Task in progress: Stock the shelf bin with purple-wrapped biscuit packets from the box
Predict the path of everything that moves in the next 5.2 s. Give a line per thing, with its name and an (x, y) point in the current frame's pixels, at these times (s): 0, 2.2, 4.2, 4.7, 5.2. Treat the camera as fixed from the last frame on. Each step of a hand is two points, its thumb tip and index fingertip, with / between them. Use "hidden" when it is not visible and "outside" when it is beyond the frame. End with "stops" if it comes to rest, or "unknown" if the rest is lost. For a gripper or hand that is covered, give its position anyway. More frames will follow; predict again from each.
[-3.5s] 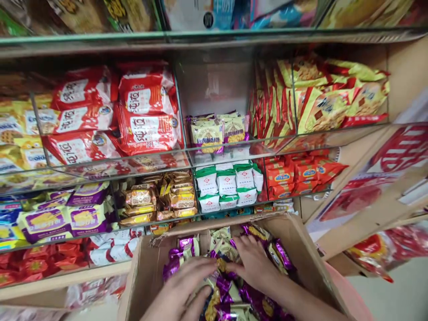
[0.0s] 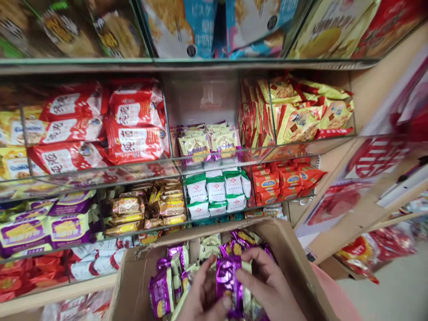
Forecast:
purple and cream biscuit packet: (229, 284) (192, 148) (197, 152) stops
right hand: (240, 272)/(243, 267) (200, 158)/(201, 146) (218, 156)/(221, 131) (221, 149)/(225, 125) (232, 276)/(228, 260)

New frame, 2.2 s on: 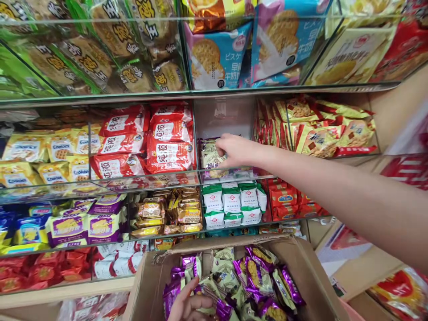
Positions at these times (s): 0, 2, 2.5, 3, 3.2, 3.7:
right hand: (220, 167)/(222, 157) (236, 166)/(239, 142) (239, 160)/(244, 137) (249, 289)/(244, 271) (254, 288)/(247, 265) outside/(220, 317)

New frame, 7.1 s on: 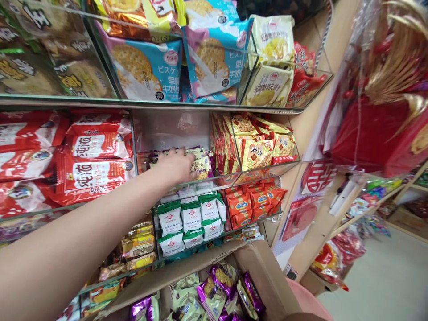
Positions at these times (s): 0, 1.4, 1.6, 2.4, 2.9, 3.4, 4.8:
purple and cream biscuit packet: hidden hidden (227, 293) (197, 299) (198, 314) (234, 207) hidden

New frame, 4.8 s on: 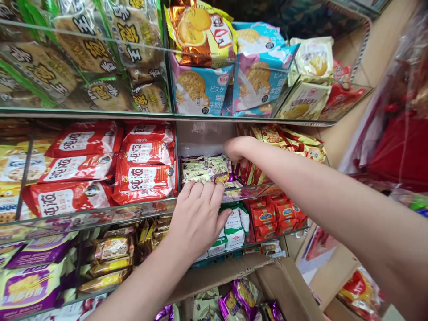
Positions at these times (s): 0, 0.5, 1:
left hand: (229, 209)/(222, 186) (228, 196)/(221, 188) (208, 188)/(210, 169)

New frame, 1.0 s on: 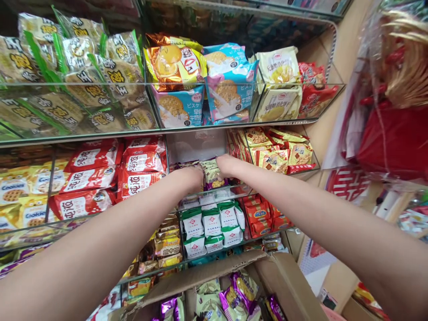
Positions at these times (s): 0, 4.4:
left hand: (201, 190)/(203, 172) outside
right hand: (221, 183)/(222, 174) outside

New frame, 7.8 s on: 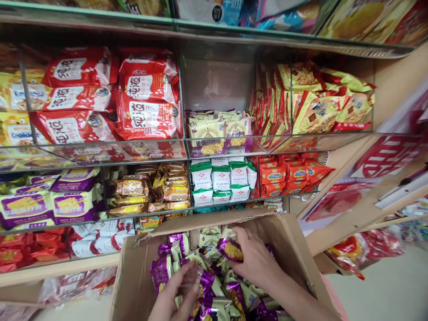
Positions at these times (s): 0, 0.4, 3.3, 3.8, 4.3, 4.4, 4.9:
purple and cream biscuit packet: (230, 249) (207, 267) (201, 124) (206, 133) stops
purple and cream biscuit packet: hidden hidden hidden hidden (226, 250) (218, 253) (218, 263)
left hand: (198, 282)/(196, 263) (200, 255)/(201, 241) unknown
right hand: (233, 260)/(231, 233) (221, 246)/(218, 236) (193, 123)/(190, 104) (232, 277)/(223, 242) (239, 239)/(236, 247) (236, 239)/(233, 247) (236, 245)/(227, 237)

